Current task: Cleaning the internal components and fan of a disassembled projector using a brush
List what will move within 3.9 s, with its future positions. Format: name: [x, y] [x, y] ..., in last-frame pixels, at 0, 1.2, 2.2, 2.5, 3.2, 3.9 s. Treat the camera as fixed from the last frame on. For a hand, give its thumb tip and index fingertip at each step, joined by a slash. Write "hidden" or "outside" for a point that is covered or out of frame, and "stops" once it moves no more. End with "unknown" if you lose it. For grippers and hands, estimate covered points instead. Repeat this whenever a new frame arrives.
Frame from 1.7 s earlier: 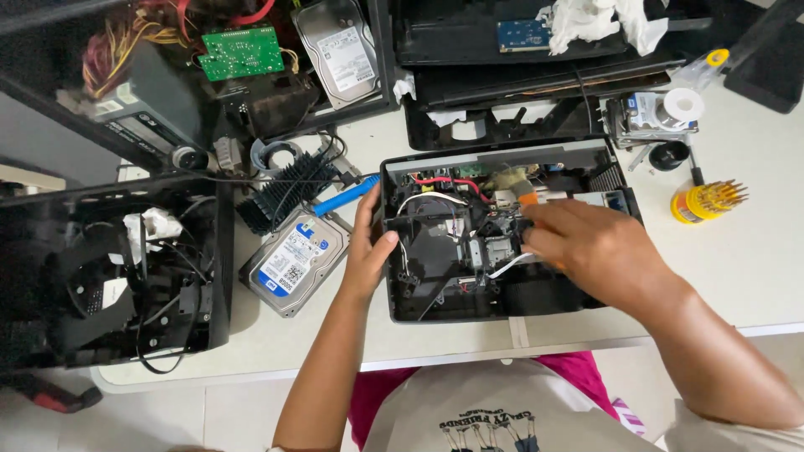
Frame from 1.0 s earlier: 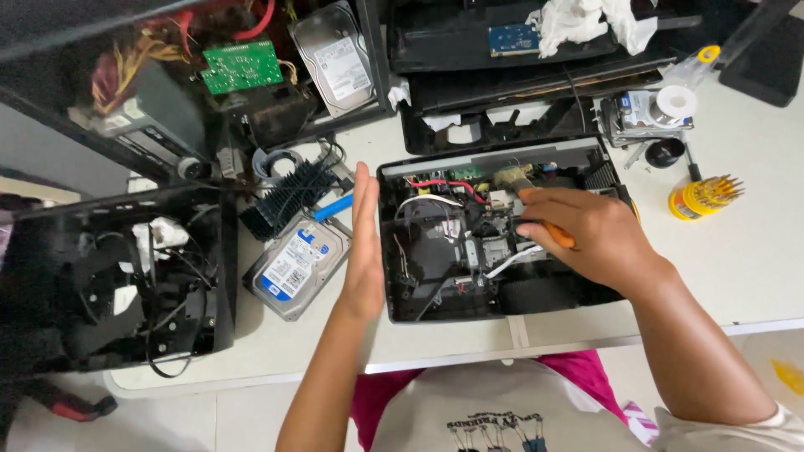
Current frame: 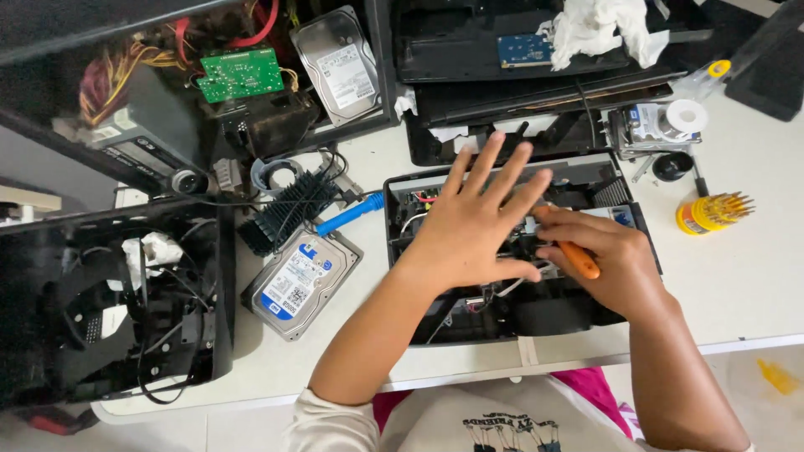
orange-handled brush: [560, 239] [551, 223] [638, 266] [647, 223] stops
left hand: [543, 291]/[551, 183] [509, 256]/[505, 165] [503, 236]/[501, 170] [514, 233]/[507, 228] [510, 229]/[505, 231] [512, 264]/[515, 217]
right hand: [540, 259]/[543, 237] [548, 240]/[552, 233] [686, 311]/[684, 286] [648, 256]/[647, 240] [649, 245]/[647, 238] [657, 248]/[650, 232]

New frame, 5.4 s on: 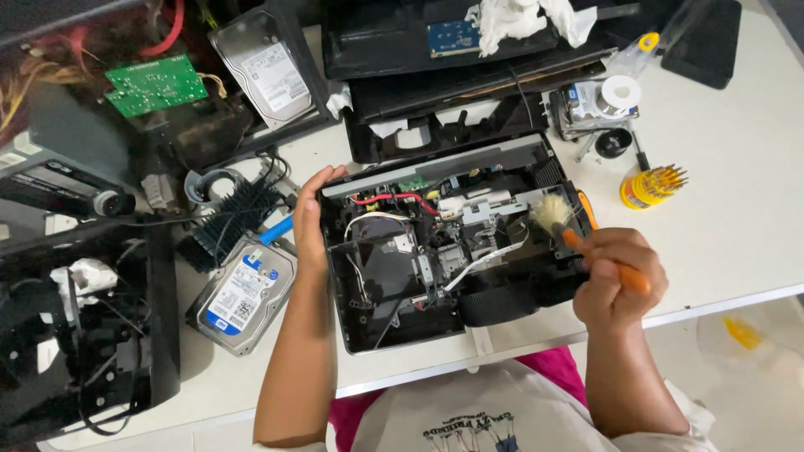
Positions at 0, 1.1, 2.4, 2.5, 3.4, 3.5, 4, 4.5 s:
orange-handled brush: [588, 247] [531, 203] [353, 180] [356, 186] [370, 186] [367, 182] [369, 195] [378, 182]
right hand: [625, 263]/[611, 263] [570, 237]/[574, 209] [345, 190]/[344, 170] [338, 180]/[342, 163] [361, 186]/[359, 165] [355, 170]/[357, 150] [359, 185]/[365, 171] [359, 172]/[366, 155]

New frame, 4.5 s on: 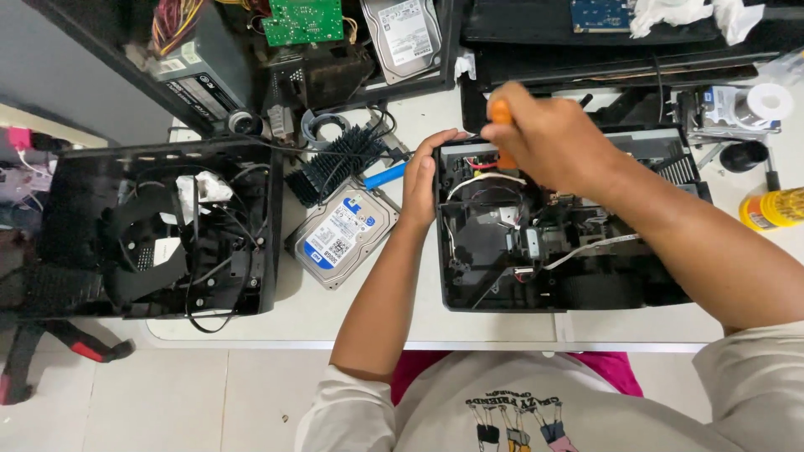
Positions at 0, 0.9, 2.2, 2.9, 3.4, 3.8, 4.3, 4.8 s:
orange-handled brush: [504, 144] [489, 154] [486, 263] [623, 228] [695, 259] [750, 261] [713, 274] [747, 259]
left hand: [428, 158]/[454, 134] [420, 159]/[454, 134] [444, 159]/[456, 130] stops
right hand: [488, 131]/[497, 116] [487, 138]/[493, 123] [484, 305]/[490, 297] [639, 254]/[615, 222] [736, 267]/[723, 252] [757, 271]/[749, 260] [729, 279]/[715, 273] [762, 278]/[753, 264]

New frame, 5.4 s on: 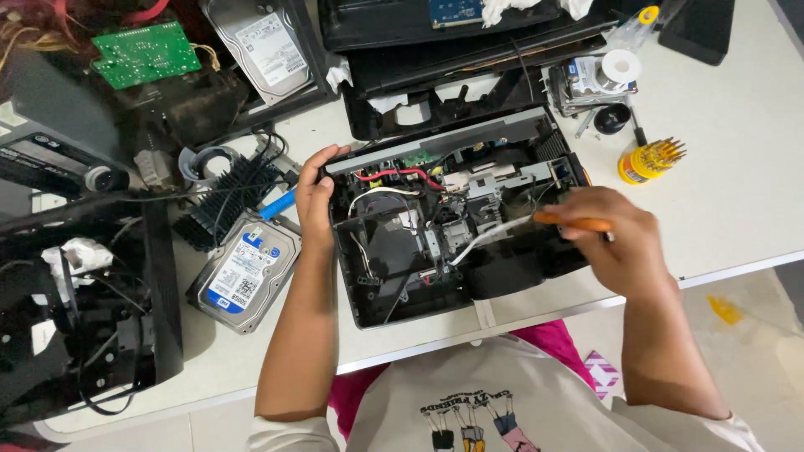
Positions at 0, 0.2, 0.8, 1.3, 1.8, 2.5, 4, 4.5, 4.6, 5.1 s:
orange-handled brush: [560, 220] [598, 229] [618, 187] [617, 176] [345, 165] [374, 163] [462, 149] [478, 154] [477, 155] [466, 159]
right hand: [576, 233]/[571, 221] [608, 233]/[603, 219] [651, 206]/[651, 189] [650, 182]/[663, 158] [344, 169]/[345, 159] [376, 180]/[376, 175] [428, 197]/[424, 189] [427, 184]/[423, 176] [427, 189]/[423, 181] [408, 193]/[423, 194]

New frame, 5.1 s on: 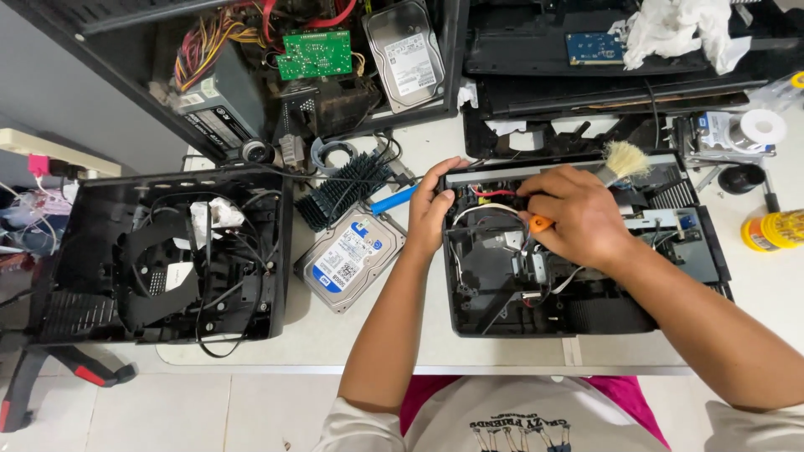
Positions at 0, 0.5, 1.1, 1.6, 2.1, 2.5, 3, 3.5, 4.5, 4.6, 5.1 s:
orange-handled brush: [588, 191] [588, 197] [642, 213] [613, 249] [600, 238] [579, 179] [580, 180] [565, 179] [558, 176] [555, 180] [545, 178]
right hand: [520, 213]/[533, 217] [530, 211]/[545, 229] [567, 232]/[575, 226] [554, 273]/[547, 265] [556, 283]/[528, 277] [517, 198]/[516, 193] [513, 200]/[514, 191] [505, 203]/[503, 191] [489, 228]/[499, 204] [480, 227]/[498, 203] [476, 230]/[495, 209]

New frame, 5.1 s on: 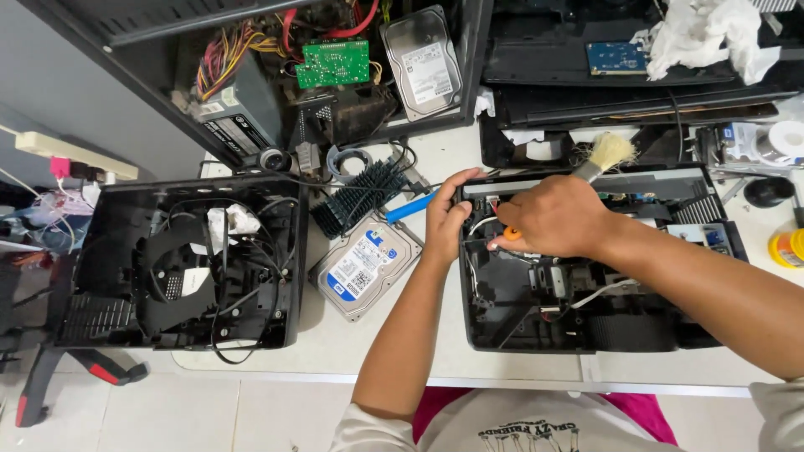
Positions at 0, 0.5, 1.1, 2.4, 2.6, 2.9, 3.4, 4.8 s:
orange-handled brush: [567, 190] [567, 192] [569, 192] [564, 194] [595, 183] [627, 195] [630, 219] [658, 199]
left hand: [468, 207]/[476, 172] [473, 207]/[481, 175] [478, 209]/[483, 181] [476, 204]/[480, 181] [477, 209]/[482, 183] [478, 206]/[483, 182] [472, 200]/[482, 177] [537, 251]/[530, 217]
right hand: [494, 240]/[513, 220] [495, 238]/[521, 225] [497, 237]/[526, 228] [501, 241]/[512, 220] [518, 240]/[521, 209] [550, 216]/[542, 202] [543, 241]/[551, 211] [587, 211]/[573, 174]

